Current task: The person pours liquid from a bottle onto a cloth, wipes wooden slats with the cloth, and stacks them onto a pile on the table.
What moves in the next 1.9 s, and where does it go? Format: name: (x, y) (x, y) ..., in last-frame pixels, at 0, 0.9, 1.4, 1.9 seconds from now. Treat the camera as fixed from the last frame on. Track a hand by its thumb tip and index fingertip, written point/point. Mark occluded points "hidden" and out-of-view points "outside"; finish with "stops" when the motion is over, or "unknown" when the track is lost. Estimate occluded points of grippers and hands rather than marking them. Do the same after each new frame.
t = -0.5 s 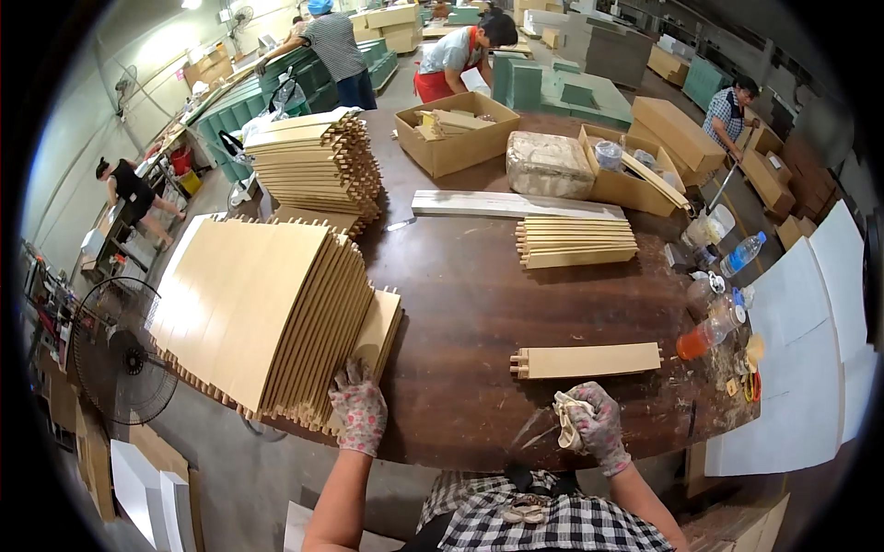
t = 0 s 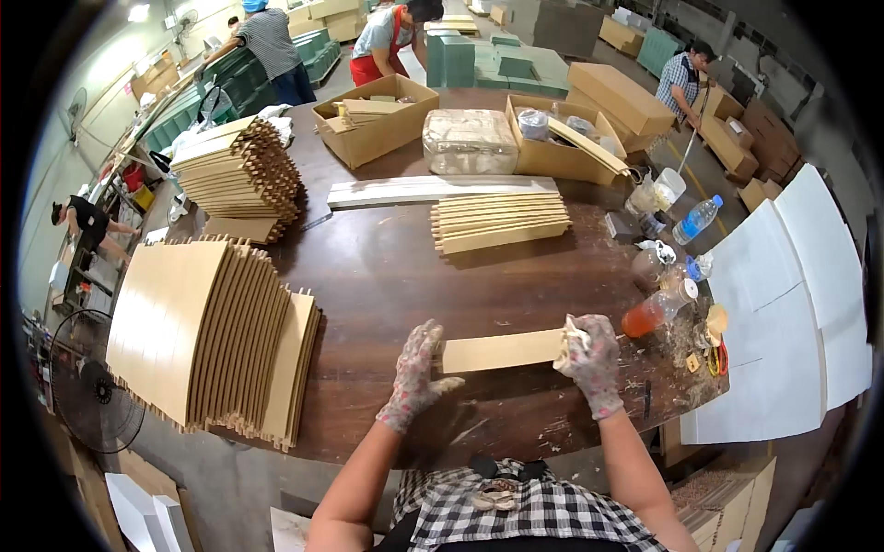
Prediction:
crumpled off-white cloth: (570, 342) (551, 349) (610, 361) (608, 361)
light wooden slat with pegs: (503, 351) (521, 351) (528, 349) (533, 339)
left hand: (454, 380)/(435, 329) (466, 382)/(449, 346) (454, 374)/(445, 337) (464, 370)/(474, 354)
right hand: (571, 338)/(575, 327) (562, 354)/(563, 338) (602, 345)/(602, 325) (609, 347)/(609, 328)

